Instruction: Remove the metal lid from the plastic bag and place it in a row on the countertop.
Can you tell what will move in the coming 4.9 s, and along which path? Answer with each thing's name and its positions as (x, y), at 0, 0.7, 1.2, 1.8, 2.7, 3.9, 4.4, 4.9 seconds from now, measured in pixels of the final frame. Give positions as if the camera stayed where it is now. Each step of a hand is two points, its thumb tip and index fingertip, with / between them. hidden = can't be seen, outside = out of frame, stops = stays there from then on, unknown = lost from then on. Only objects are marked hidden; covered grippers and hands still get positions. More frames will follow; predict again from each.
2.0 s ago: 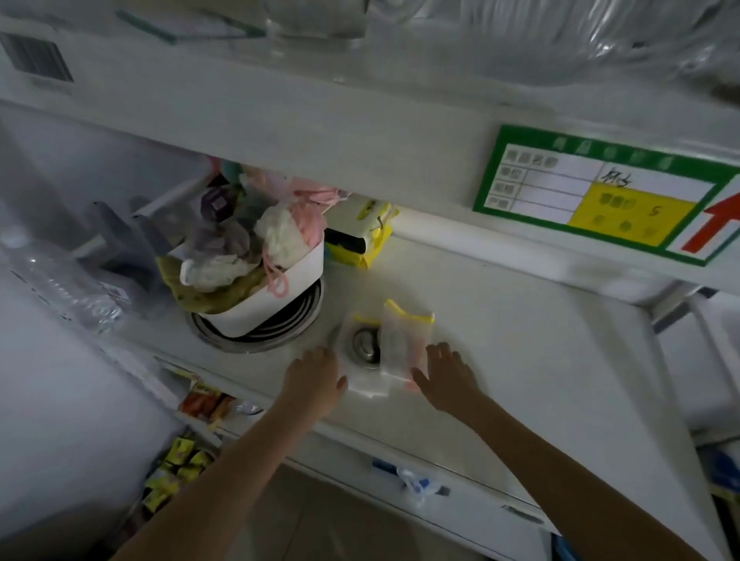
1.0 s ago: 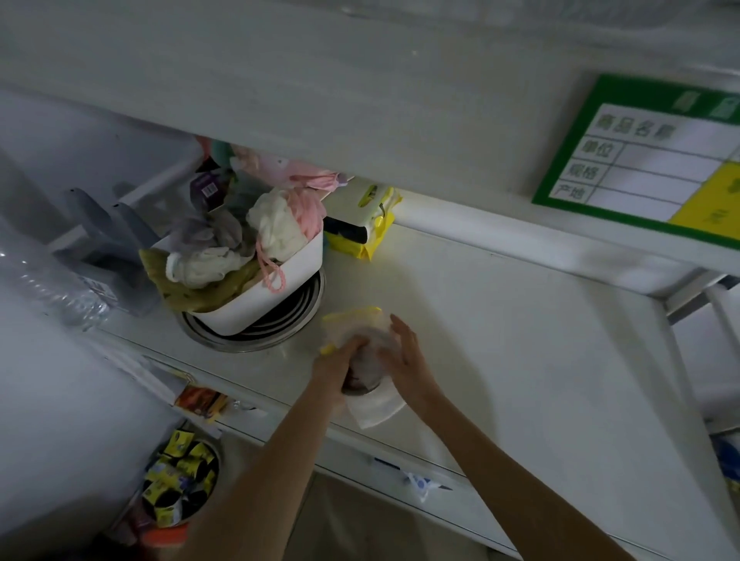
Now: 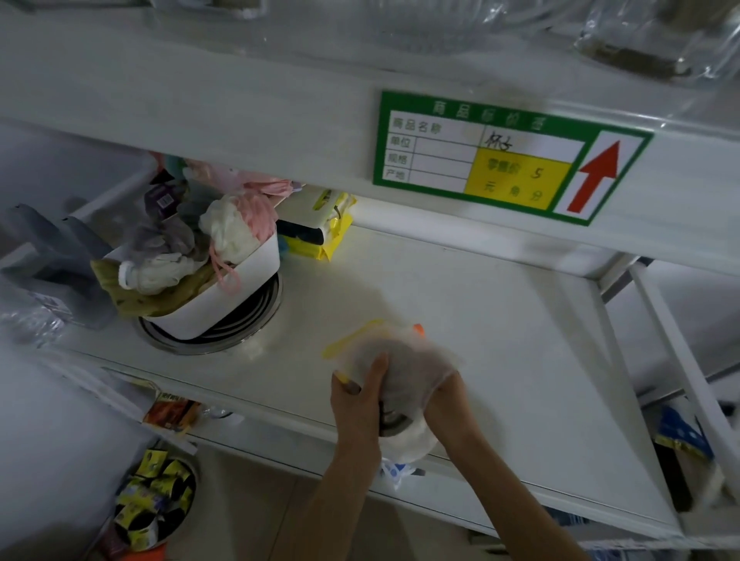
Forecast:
small metal lid: hidden (408, 342) (425, 291) stops
medium metal lid: hidden (366, 409) (346, 426) (368, 382) (387, 380) (438, 330) (424, 334) (424, 334)
large metal lid: (387, 405) (365, 415) (345, 432) (367, 388) (383, 386) hidden hidden hidden
translucent bag with yellow top: (387, 364) (358, 373) (342, 381) (351, 352) (356, 347) (370, 316) (406, 330) (401, 360)
translucent bag with yellow top: (393, 426) (375, 425) (356, 435) (377, 392) (382, 377) (387, 395) (406, 407) (400, 429)
translucent bag with orange top: (416, 350) hidden hidden hidden hidden (426, 359) (462, 407) (432, 434)
left hand: (387, 357)/(370, 359) (367, 366)/(341, 369) (346, 382)/(326, 385) (349, 345)/(326, 344) (352, 350)/(328, 347) (373, 339)/(370, 320) (404, 356)/(406, 337) (389, 379)/(392, 377)
right hand: (413, 368)/(403, 364) (431, 336)/(426, 339) (434, 298)/(434, 295) (412, 361)/(411, 366) (401, 381)/(393, 384) (458, 340)/(456, 330) (448, 348)/(434, 360) (431, 382)/(431, 387)

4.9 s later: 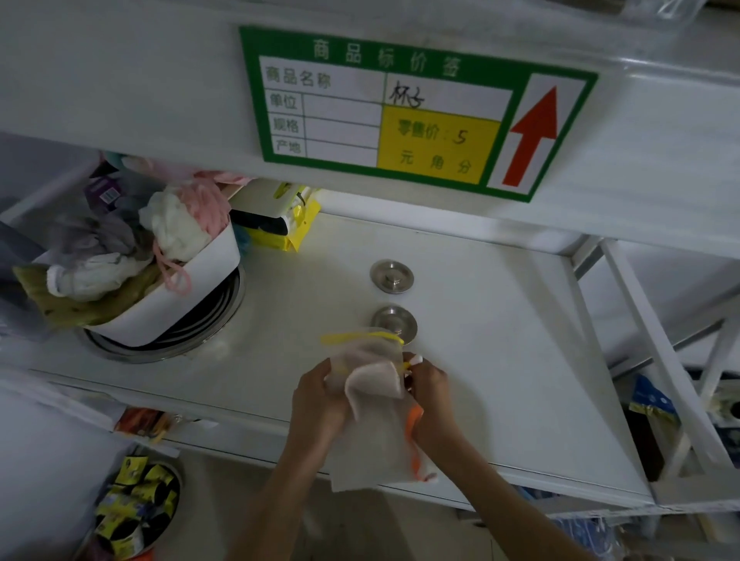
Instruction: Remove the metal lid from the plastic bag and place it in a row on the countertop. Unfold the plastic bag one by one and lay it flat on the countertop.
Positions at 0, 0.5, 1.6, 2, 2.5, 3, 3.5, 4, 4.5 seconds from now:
translucent bag with yellow top: (368, 354) (239, 350) (421, 352) (460, 355) (462, 305) (469, 303) stops
translucent bag with yellow top: (370, 426) (253, 394) (423, 422) (428, 412) (423, 428) (435, 397) (460, 379) (476, 372) (546, 385)
translucent bag with orange top: (405, 428) (292, 393) (413, 418) (458, 428) (451, 426) hidden hidden hidden (469, 394)
translucent bag with pink top: hidden hidden hidden hidden (423, 371) (428, 344) (444, 343) (445, 368) (460, 373)
left hand: (355, 375)/(360, 372) (232, 381)/(242, 374) (433, 360)/(414, 366) (434, 362)/(427, 370) (424, 369)/(416, 382) (428, 344)/(423, 354) (440, 325)/(430, 323) (427, 326)/(429, 333) (446, 330)/(495, 352)
right hand: (402, 374)/(402, 379) (406, 368)/(400, 369) (451, 372)/(446, 358) (493, 368)/(470, 334) (479, 318)/(476, 289) (459, 319)/(464, 312) (464, 360)/(478, 378) (492, 352)/(477, 345) (532, 356)/(491, 342)

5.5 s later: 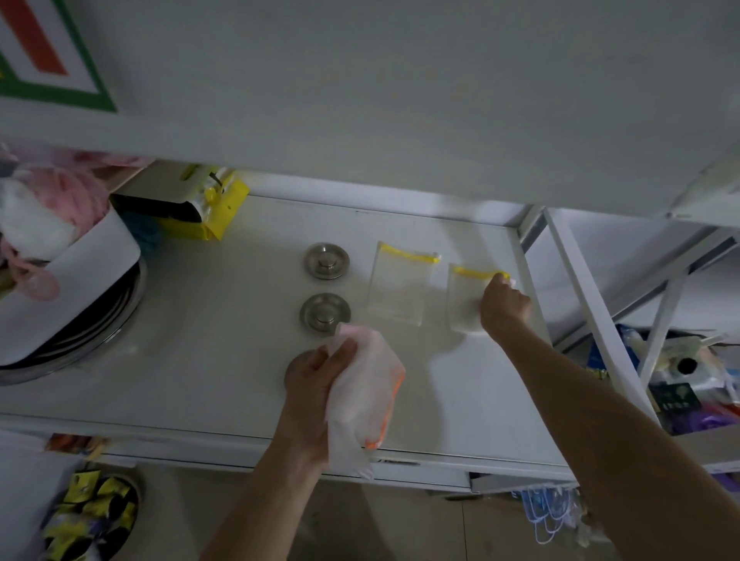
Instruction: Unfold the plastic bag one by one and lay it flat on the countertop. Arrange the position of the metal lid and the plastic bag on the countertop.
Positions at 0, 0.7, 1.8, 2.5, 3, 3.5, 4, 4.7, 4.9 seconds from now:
translucent bag with orange top: (372, 399) (396, 392) (397, 379) stops
translucent bag with pink top: (357, 393) (369, 396) (393, 499) (478, 396) (480, 388) (483, 382) stops
left hand: (357, 351)/(366, 355) (368, 339)/(375, 350) (390, 421)/(394, 444) (460, 417)/(449, 398) (446, 412)/(445, 399) (336, 411)/(288, 361) (335, 390)/(297, 358) (329, 388)/(289, 351) (331, 389)/(275, 343)
right hand: (497, 299)/(507, 280) (412, 375)/(400, 370) (390, 337)/(392, 317) (502, 366)/(510, 375) (500, 355)/(494, 333) (313, 337)/(332, 302) (300, 329)/(326, 293) (300, 329)/(326, 291) (325, 299)/(334, 290)

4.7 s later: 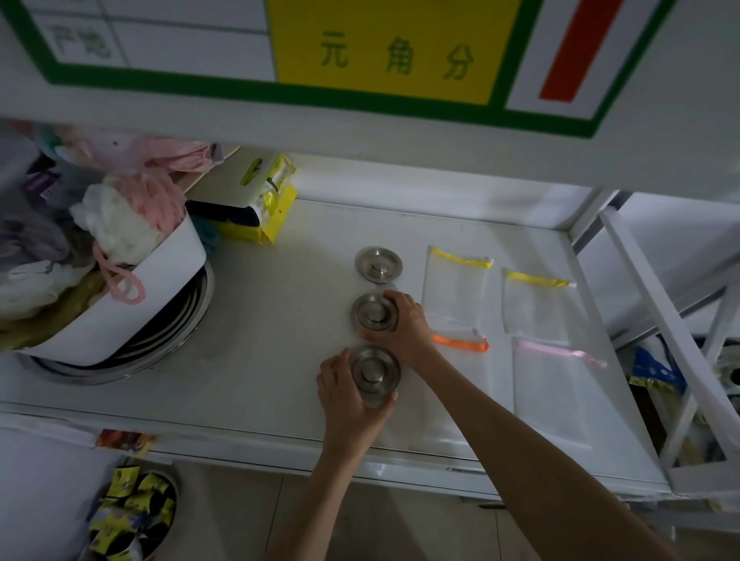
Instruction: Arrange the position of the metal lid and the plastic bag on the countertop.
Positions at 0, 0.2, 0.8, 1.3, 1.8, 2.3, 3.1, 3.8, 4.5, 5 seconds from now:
left hand: (396, 394)/(350, 355) (399, 395)/(337, 347) (397, 403)/(340, 351) (500, 470)/(491, 412) (502, 472)/(481, 415) (552, 490)/(528, 422) (601, 476)/(559, 437) (599, 510)/(566, 448) (588, 501)/(549, 449) (587, 500)/(549, 450)
right hand: (360, 333)/(384, 295) (385, 304)/(390, 295) (394, 308)/(393, 296) (466, 317)/(467, 303) (471, 312)/(475, 289) (543, 317)/(543, 300) (553, 319)/(552, 306) (540, 324)/(541, 304) stops

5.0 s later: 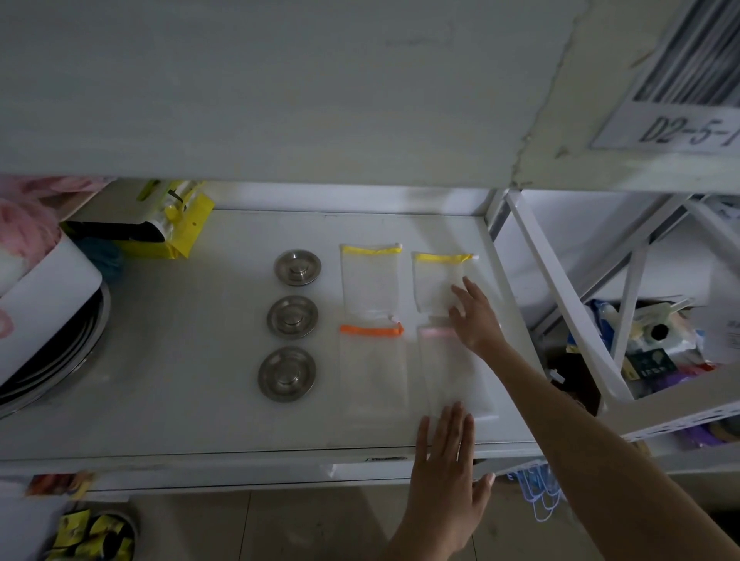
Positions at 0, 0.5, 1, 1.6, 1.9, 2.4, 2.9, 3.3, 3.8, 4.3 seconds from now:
left hand: (493, 467)/(465, 426) (494, 472)/(466, 420) (426, 457)/(396, 412) (432, 454)/(399, 408) (431, 455)/(399, 407) (431, 454)/(399, 407) (431, 464)/(399, 408) (433, 471)/(399, 408) stops
right hand: (452, 307)/(455, 287) (451, 314)/(444, 296) (411, 338)/(392, 324) (424, 335)/(412, 328) (419, 329)/(411, 327) (425, 332)/(418, 329) (421, 333)/(412, 326) (423, 330)/(414, 320) (433, 331)/(428, 310) (430, 344)/(437, 311)

